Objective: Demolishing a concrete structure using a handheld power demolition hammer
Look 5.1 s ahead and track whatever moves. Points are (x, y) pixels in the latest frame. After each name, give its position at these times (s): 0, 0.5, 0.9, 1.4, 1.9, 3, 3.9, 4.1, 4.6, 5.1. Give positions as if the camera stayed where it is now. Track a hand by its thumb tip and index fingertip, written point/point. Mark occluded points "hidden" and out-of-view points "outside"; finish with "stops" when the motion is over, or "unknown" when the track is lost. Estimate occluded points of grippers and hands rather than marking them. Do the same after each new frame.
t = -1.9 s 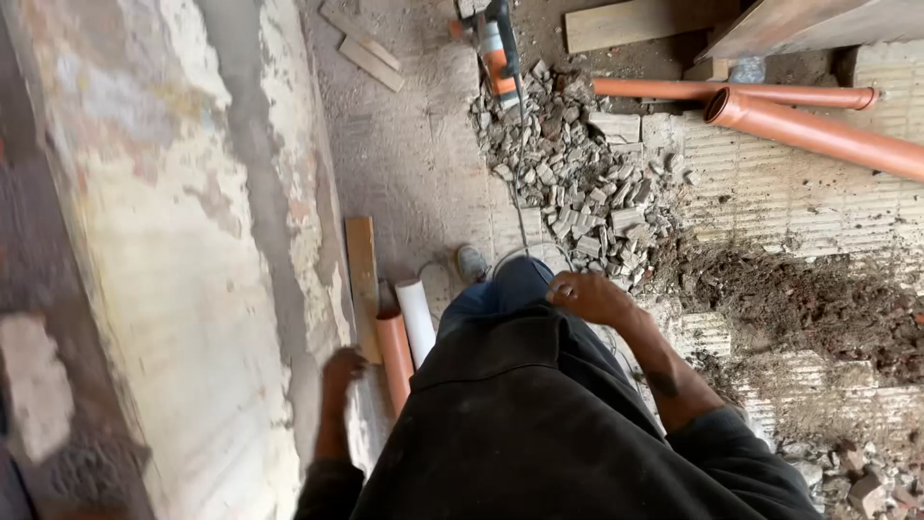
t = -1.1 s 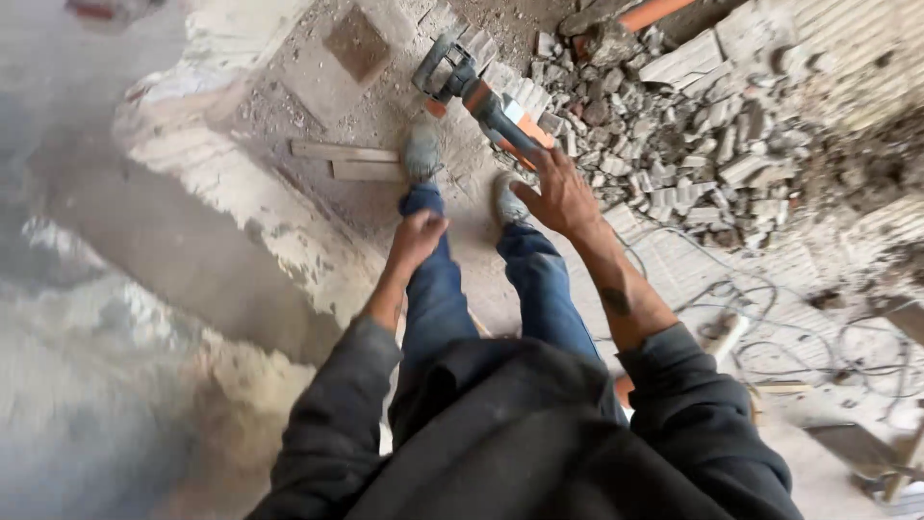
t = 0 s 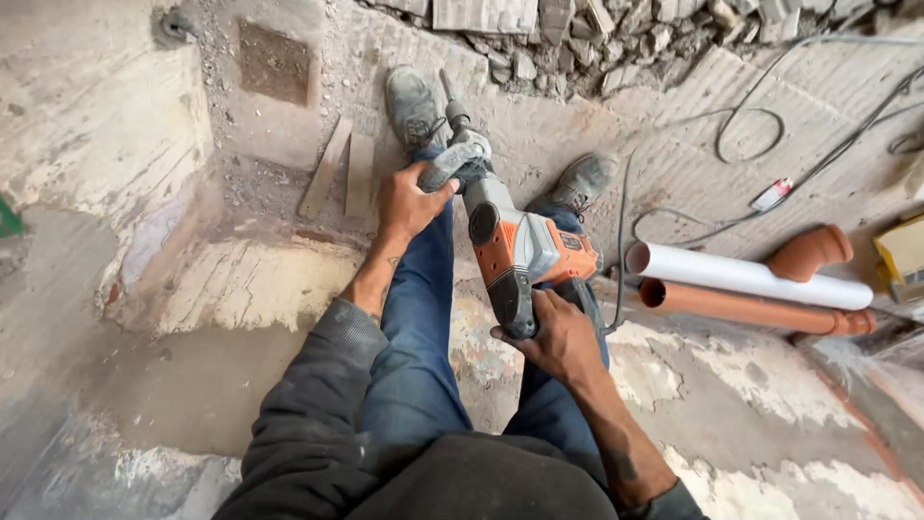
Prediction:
orange and grey demolition hammer: (514, 243) (519, 217) (491, 218) (510, 182) (504, 114) (526, 196) (525, 266) (548, 295) (565, 272) (538, 247)
left hand: (457, 182)/(439, 174) (460, 138)/(443, 126) (444, 135)/(429, 119) (499, 110)/(496, 90) (457, 38)/(430, 2) (510, 118)/(510, 102) (505, 195)/(494, 171) (546, 230)/(533, 209) (539, 192)/(528, 175) (529, 181)/(516, 163)
right hand: (500, 340)/(529, 306) (510, 296)/(533, 275) (467, 290)/(485, 270) (513, 238)/(530, 218) (484, 150)/(504, 136) (511, 240)/(521, 239) (497, 338)/(515, 322) (509, 360)/(529, 355) (540, 329)/(560, 327) (507, 306)/(530, 292)

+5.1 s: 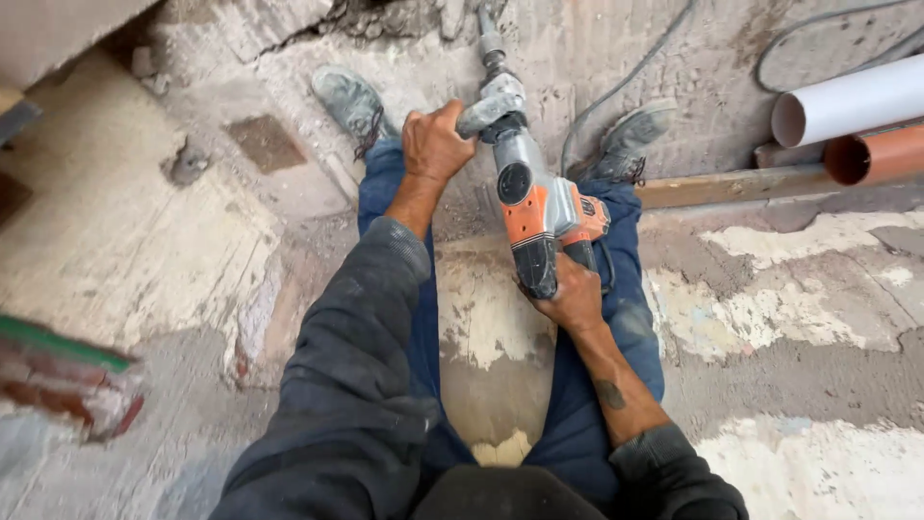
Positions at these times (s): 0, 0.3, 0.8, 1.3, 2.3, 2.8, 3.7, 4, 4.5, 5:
orange and grey demolition hammer: (536, 202) (487, 136) (474, 247) (467, 250) (458, 200) (453, 250) (456, 211) (426, 190) (398, 252) (489, 269)
left hand: (485, 130)/(457, 119) (407, 35)/(434, 11) (386, 187)/(373, 180) (387, 186)/(374, 181) (393, 165)/(383, 162) (377, 212)/(365, 205) (379, 186)/(368, 178) (352, 143)/(341, 137) (332, 194)/(334, 185) (443, 185)/(424, 176)
right hand: (522, 289)/(544, 262) (449, 221)/(479, 189) (460, 371)/(490, 322) (481, 353)/(489, 319) (460, 322)/(459, 271) (479, 356)/(480, 319) (475, 300)/(480, 269) (446, 270)/(457, 244) (413, 362)/(419, 320) (463, 355)/(498, 326)

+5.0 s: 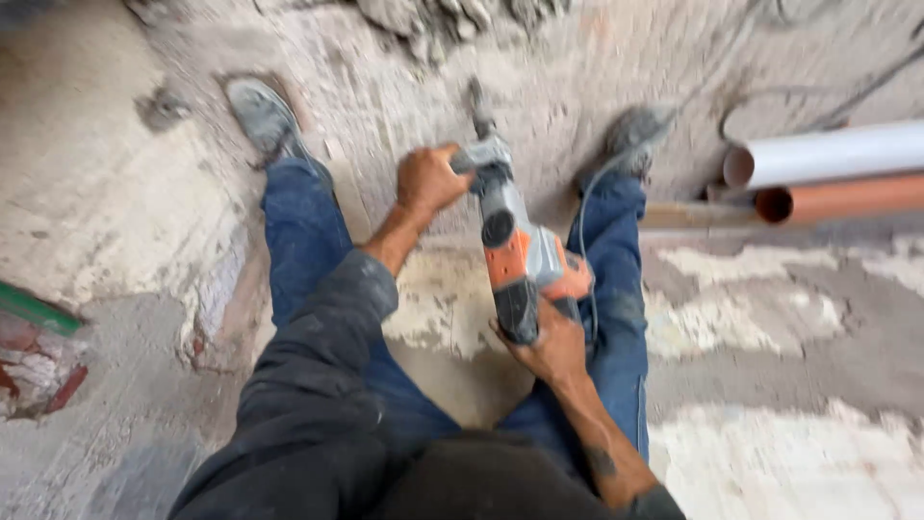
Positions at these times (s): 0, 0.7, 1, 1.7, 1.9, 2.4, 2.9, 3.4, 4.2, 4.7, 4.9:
orange and grey demolition hammer: (520, 253) (504, 183) (457, 135) (569, 240) (563, 226) (540, 195) (468, 0) (457, 255) (350, 193) (347, 154) (390, 102)
left hand: (479, 170)/(458, 160) (446, 86)/(434, 82) (400, 41)/(371, 24) (539, 153)/(511, 141) (532, 154)/(505, 144) (500, 119)/(477, 105) outside (384, 202)/(363, 197) (274, 138)/(265, 139) (276, 100)/(270, 97) (303, 57)/(302, 65)
right hand: (495, 331)/(526, 306) (493, 232)/(515, 219) (416, 201)/(447, 157) (550, 325)/(579, 308) (554, 313)/(578, 297) (532, 253)/(547, 239) (421, 82)/(481, 59) (453, 370)/(483, 329) (302, 300)/(320, 269) (302, 232)/(322, 223) (420, 169)/(438, 148)

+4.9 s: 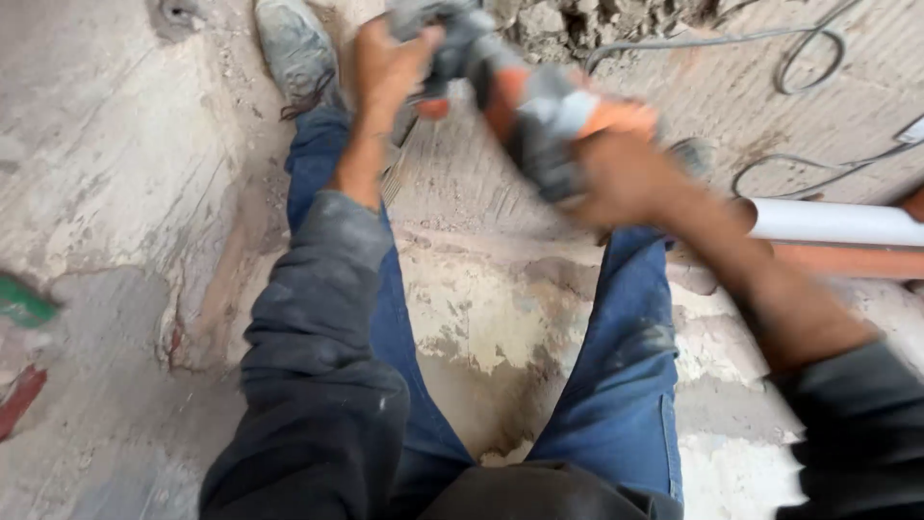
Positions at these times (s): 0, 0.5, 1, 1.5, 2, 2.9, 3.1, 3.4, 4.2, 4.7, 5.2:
orange and grey demolition hammer: (537, 110) (553, 160) (493, 197) (461, 182) (437, 93) (484, 216) (494, 240) (512, 198) (457, 66) (523, 230) (496, 166)
left hand: (433, 28)/(422, 35) (483, 93)/(465, 89) (388, 112)/(360, 104) (357, 121)/(333, 105) outside (413, 129)/(384, 125) (415, 141)/(384, 132) (434, 109)/(411, 107) outside (499, 163)/(475, 150) (435, 71)/(421, 55)
right hand: (565, 192)/(581, 172) (573, 282)/(590, 229) (505, 321)/(519, 275) (469, 288)/(481, 258) (424, 195)/(444, 153) (480, 330)/(500, 298) (487, 367)/(508, 330) (519, 315)/(532, 259) (443, 191)/(475, 158) (503, 315)/(529, 296) (482, 246)/(509, 231)

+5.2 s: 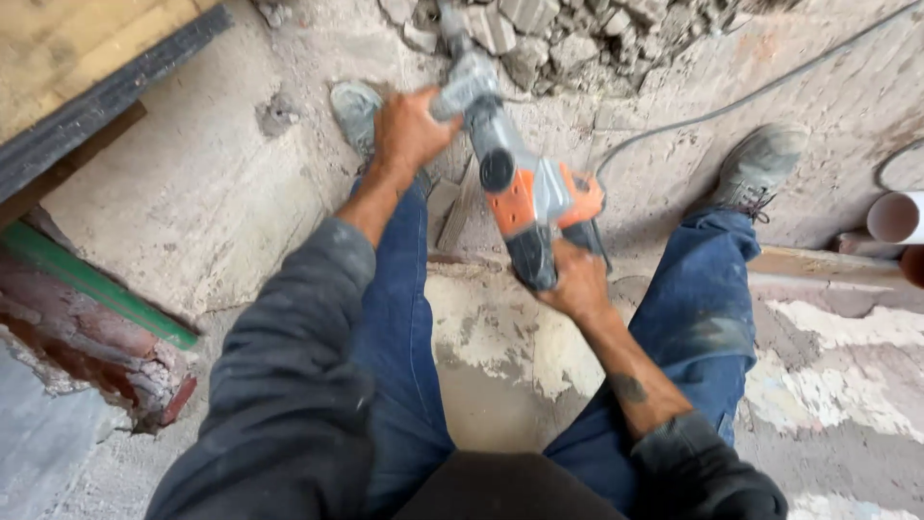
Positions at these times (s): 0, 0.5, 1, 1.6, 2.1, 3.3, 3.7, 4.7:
orange and grey demolition hammer: (525, 192) (504, 172) (570, 220) (571, 265) (538, 213) (524, 196) (587, 192) (547, 220)
left hand: (459, 114)/(447, 101) (425, 74)/(405, 86) (531, 137)/(511, 140) (520, 184)/(497, 178) (482, 161)/(469, 116) (482, 124)/(466, 92) (569, 116)/(535, 82) (462, 160)/(432, 140)
right hand: (516, 271)/(546, 254) (486, 277)/(523, 237) (563, 305)/(602, 288) (555, 353)/(594, 328) (540, 306)/(572, 283) (529, 267)/(550, 273) (603, 247)/(614, 245) (533, 336)/(571, 289)

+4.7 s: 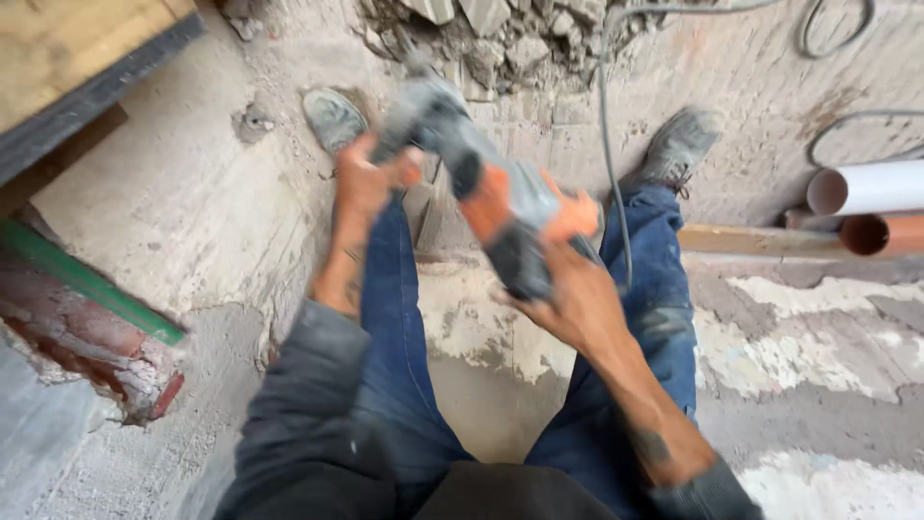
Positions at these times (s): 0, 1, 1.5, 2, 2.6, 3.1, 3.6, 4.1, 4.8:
orange and grey demolition hammer: (505, 199) (583, 146) (479, 142) (507, 286) (448, 227) (466, 201) (558, 219) (460, 256) (354, 222)
left hand: (429, 151)/(402, 137) (560, 52)/(559, 37) (389, 133)/(370, 134) (430, 242)/(416, 234) (380, 185)/(349, 178) (391, 154)/(373, 146) (476, 200)/(477, 209) (373, 215)/(369, 222) (309, 188)/(306, 179)
right hand: (496, 297)/(528, 256) (621, 173)/(619, 196) (470, 260)/(488, 217) (498, 377)/(529, 334) (408, 313)/(415, 305) (448, 267)/(459, 246) (584, 314)/(614, 282) (472, 348)/(478, 320) (292, 298)/(294, 304)

